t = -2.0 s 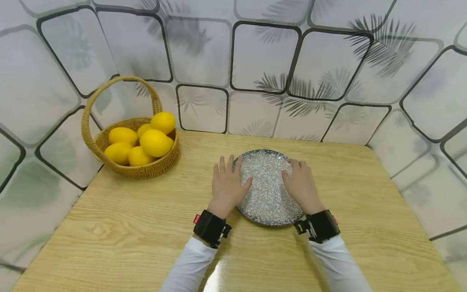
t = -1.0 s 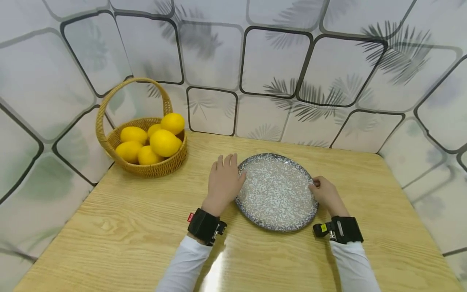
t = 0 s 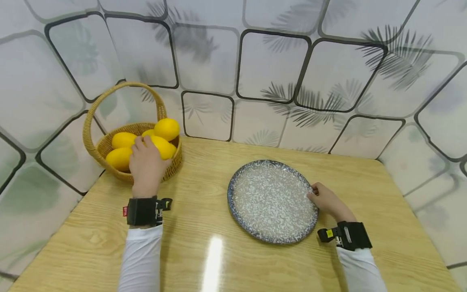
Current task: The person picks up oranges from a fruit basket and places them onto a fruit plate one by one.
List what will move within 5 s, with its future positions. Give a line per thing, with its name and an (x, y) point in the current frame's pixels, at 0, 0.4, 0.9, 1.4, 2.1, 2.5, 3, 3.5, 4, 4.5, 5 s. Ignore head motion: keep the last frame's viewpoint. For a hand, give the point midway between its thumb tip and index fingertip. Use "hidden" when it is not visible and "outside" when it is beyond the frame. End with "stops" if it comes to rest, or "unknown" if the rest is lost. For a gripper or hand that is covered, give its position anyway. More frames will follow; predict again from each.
yellow citrus fruit: (159, 148) (160, 148) (160, 148) (165, 145) (218, 154) (247, 172) (258, 183) (270, 184) (282, 183) stops
left hand: (160, 149) (160, 149) (160, 147) (167, 141) (219, 153) (249, 172) (259, 182) (272, 183) (284, 183) (277, 179) (278, 182)

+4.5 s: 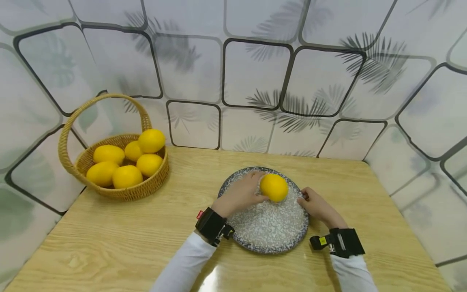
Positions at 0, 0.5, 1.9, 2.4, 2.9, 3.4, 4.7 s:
left hand: (267, 186) (267, 189) (208, 140) (141, 133) (127, 150) (133, 161) (133, 167)

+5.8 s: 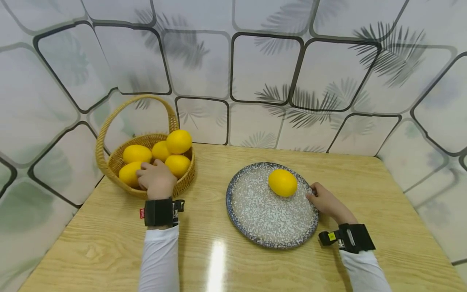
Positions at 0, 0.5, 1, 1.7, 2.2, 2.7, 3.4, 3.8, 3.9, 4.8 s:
yellow citrus fruit: (179, 141) (186, 144) (186, 143) (188, 144) (188, 145) (190, 145) (190, 145) (191, 146) stops
left hand: (162, 169) (171, 171) (179, 147) (195, 145) (191, 140) (194, 143) (192, 143) (192, 144) stops

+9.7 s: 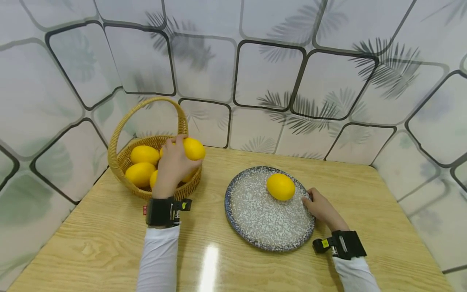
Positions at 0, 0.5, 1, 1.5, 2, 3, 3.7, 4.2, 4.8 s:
yellow citrus fruit: (192, 149) (187, 149) (211, 152) (242, 167) (256, 182) hidden (257, 185) stops
left hand: (194, 147) (188, 147) (212, 151) (243, 166) (258, 179) unknown

